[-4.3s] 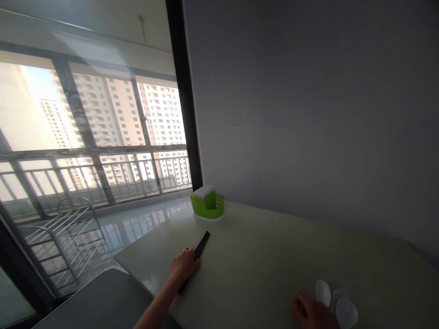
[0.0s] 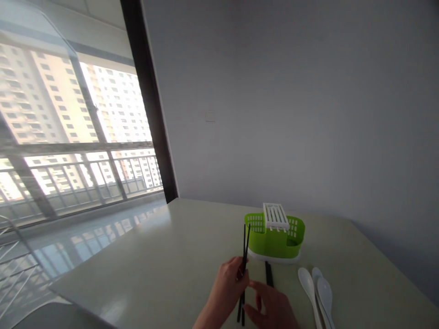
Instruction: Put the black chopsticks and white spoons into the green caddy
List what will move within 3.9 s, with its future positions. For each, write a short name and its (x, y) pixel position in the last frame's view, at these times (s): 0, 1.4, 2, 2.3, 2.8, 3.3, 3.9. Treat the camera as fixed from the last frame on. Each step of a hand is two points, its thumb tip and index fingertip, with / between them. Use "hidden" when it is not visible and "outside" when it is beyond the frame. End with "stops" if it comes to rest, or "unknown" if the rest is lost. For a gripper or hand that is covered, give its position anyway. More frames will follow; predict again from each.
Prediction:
pair of black chopsticks: (244, 272) (260, 214) (262, 217) stops
pair of black chopsticks: (268, 279) (268, 279) (268, 279) (268, 279) (262, 285) (213, 280) (248, 280)
left hand: (243, 274)/(250, 268) (259, 213)/(261, 214) (255, 212)/(256, 207) (256, 261)/(255, 265) (253, 288)/(255, 287) (226, 271)/(229, 274) (248, 270)/(252, 268)
right hand: (249, 306)/(248, 290) (251, 291)/(251, 296) (247, 297)/(247, 304) (245, 313)/(247, 323) (249, 304)/(250, 313) (247, 302)/(249, 312) (242, 305)/(244, 296)

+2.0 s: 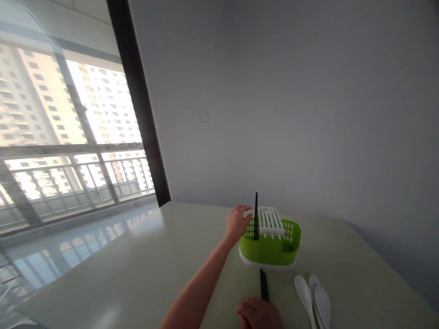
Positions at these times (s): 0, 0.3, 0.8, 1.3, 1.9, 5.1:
pair of black chopsticks: (263, 291) (263, 291) (256, 297) (203, 294) (239, 296) (253, 220)
pair of black chopsticks: (266, 291) (266, 291) (266, 291) (266, 291) (266, 291) (229, 273)
left hand: (250, 216)/(250, 210) (251, 269)/(250, 273) (248, 297)/(249, 296) (219, 281)/(223, 283) (241, 280)/(245, 278) (230, 273)/(236, 273)
right hand: (241, 310)/(242, 316) outside (242, 318)/(243, 328) (241, 316)/(243, 327) (235, 320)/(237, 309) (239, 304)/(242, 292)

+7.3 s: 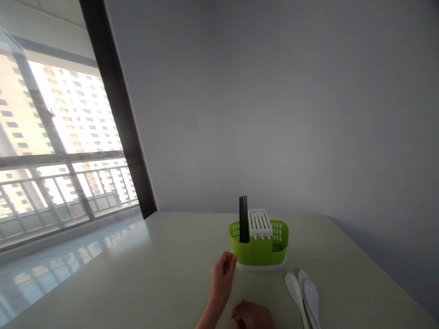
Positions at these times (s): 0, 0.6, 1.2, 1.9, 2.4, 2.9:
white spoon: (298, 298) (298, 298) (299, 302) (266, 304) (237, 227) (234, 215)
left hand: (235, 256)/(235, 264) (251, 288)/(250, 298) (251, 289)/(250, 299) (257, 281)/(262, 281) (230, 218)/(229, 220) (227, 203)/(226, 205)

